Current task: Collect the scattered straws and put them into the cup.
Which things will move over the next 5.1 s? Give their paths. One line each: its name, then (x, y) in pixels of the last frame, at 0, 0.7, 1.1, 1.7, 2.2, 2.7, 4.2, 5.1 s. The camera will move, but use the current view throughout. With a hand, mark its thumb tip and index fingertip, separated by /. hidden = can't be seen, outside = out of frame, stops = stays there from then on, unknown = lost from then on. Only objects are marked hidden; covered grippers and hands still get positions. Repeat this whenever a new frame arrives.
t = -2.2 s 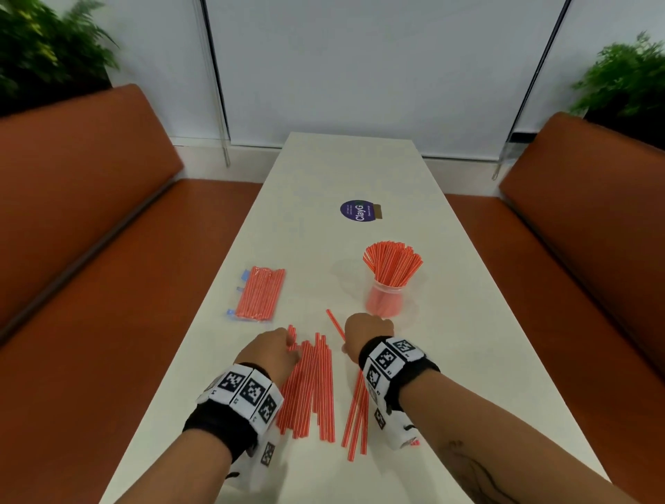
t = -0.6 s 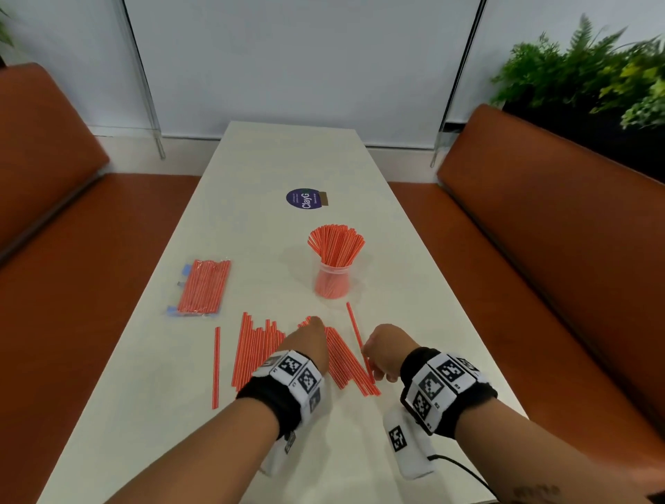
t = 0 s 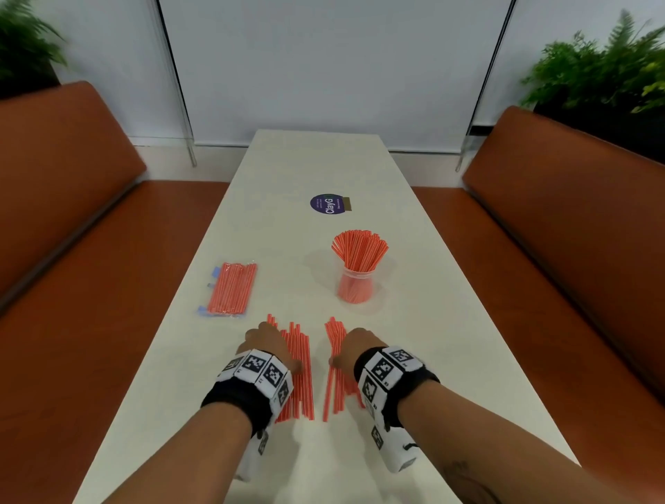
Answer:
bunch of loose red straws: (338, 362) (352, 324) (370, 307) (384, 261) (376, 289) (363, 310) hidden hidden
bunch of loose red straws: (282, 353) (282, 325) (269, 311) (321, 326) (329, 274) (352, 254) (316, 252) (371, 287)
left hand: (301, 367)/(267, 340) (281, 341)/(283, 348) (280, 306)/(280, 333) (341, 316)/(350, 331) (337, 277)/(347, 291) (368, 244)/(377, 245) (322, 233)/(326, 259) (363, 235)/(380, 237)
right hand: (333, 360)/(350, 367) (349, 337)/(351, 337) (353, 312)/(366, 326) (362, 233)/(369, 274) (349, 274)/(357, 301) (332, 307)/(353, 318) (366, 224)/(368, 215) (351, 299)/(360, 320)

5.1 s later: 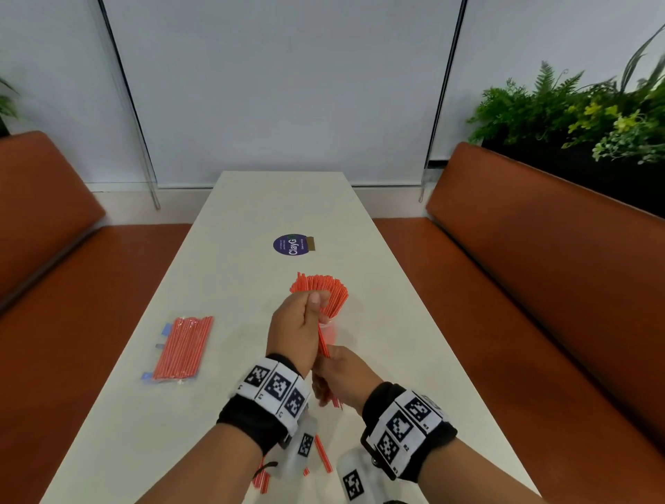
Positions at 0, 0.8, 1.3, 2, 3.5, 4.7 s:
bunch of loose red straws: (323, 343) (339, 261) hidden hidden hidden hidden
bunch of loose red straws: (272, 470) (272, 470) (272, 470) (272, 470) (286, 425) (299, 368)
left hand: (312, 288)/(331, 288) (282, 275)/(291, 261) (295, 293)/(307, 274) (303, 277)/(297, 260) (260, 422)/(260, 424) (275, 325)/(280, 303)
right hand: (305, 356)/(314, 380) (320, 254)/(322, 265) (312, 291)/(323, 264) (332, 280)/(330, 254) (270, 420)/(274, 426) (280, 400)/(280, 383)

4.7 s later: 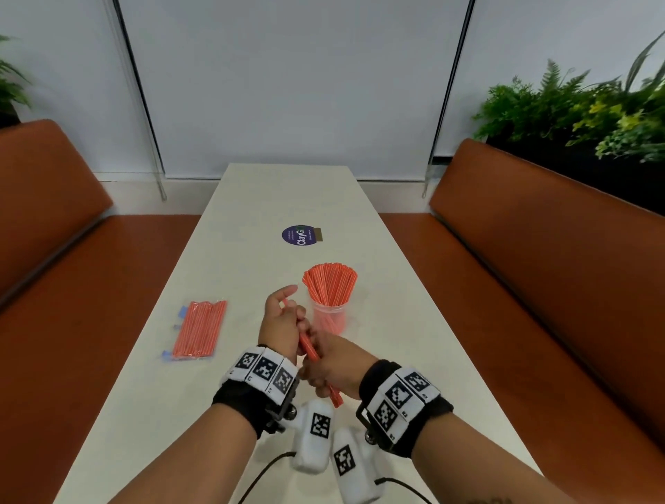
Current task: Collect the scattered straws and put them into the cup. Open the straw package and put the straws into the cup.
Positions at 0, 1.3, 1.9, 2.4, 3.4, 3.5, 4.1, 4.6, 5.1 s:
bunch of loose red straws: (311, 350) (340, 308) (327, 275) hidden hidden hidden hidden hidden hidden
clear plastic straw package: (198, 329) (198, 329) (198, 329) (198, 329) (198, 329) (198, 329) (198, 329) (198, 329) (214, 330)
bundle of packaged red straws: (201, 328) (201, 328) (201, 328) (201, 328) (201, 328) (201, 328) (201, 328) (201, 328) (215, 328)
left hand: (292, 306)/(297, 286) (351, 271)/(359, 268) (310, 286)/(304, 264) (316, 282)/(315, 245) (318, 274)/(314, 252) (322, 279)/(323, 259) (295, 283)/(299, 262) (178, 341)/(162, 330) (193, 354)/(189, 326)
right hand: (297, 374)/(298, 358) (345, 319)/(340, 335) (325, 288)/(330, 292) (338, 279)/(331, 244) (342, 277)/(336, 250) (339, 285)/(327, 260) (343, 280)/(333, 256) (225, 329)/(237, 311) (212, 338)/(213, 338)

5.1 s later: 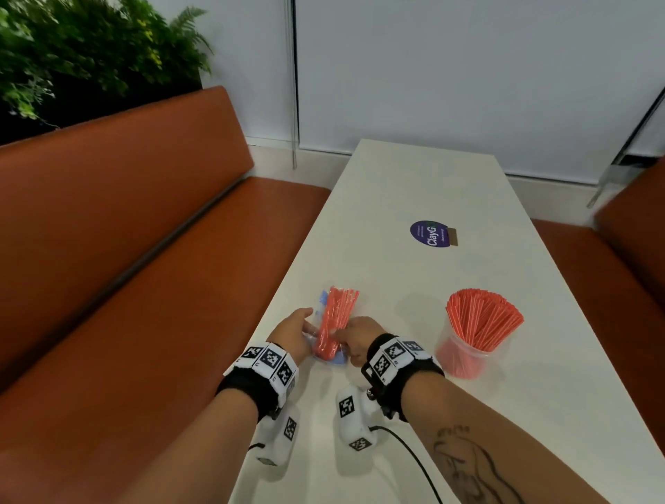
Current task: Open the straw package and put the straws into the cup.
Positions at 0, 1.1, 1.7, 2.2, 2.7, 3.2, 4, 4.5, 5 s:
clear plastic straw package: (335, 324) (498, 419) (499, 411) (507, 418) (499, 422) (488, 422) (484, 432) (479, 438) (455, 463)
bundle of packaged red straws: (336, 323) (500, 415) (502, 402) (513, 407) (505, 409) (498, 412) (504, 411) (570, 360) (537, 313)
left hand: (312, 343)/(310, 311) (478, 410)/(500, 418) (494, 397)/(505, 405) (485, 399)/(523, 414) (482, 402)/(496, 416) (467, 409)/(473, 422) (473, 419)/(484, 427) (459, 416)/(467, 411) (444, 372)/(428, 343)
right hand: (332, 333)/(335, 336) (528, 405)/(529, 413) (515, 413)/(515, 415) (522, 404)/(526, 421) (531, 416)/(543, 413) (524, 420)/(517, 412) (485, 396)/(496, 404) (569, 318)/(578, 344) (546, 280)/(547, 296)

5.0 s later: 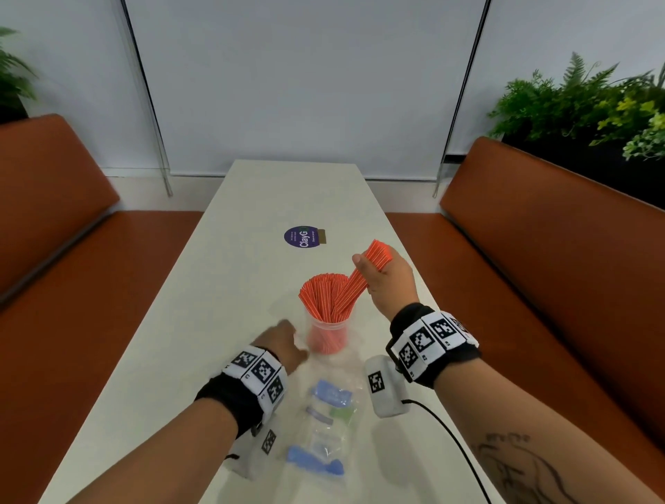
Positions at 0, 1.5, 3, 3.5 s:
clear plastic straw package: (324, 426) (324, 426) (171, 335) (174, 355)
left hand: (306, 350)/(293, 330) (322, 300)/(316, 268) (153, 350)/(150, 317) (162, 358)/(159, 349)
right hand: (356, 252)/(361, 264) (348, 304)/(339, 271) (189, 340)/(203, 314) (193, 364)/(192, 344)

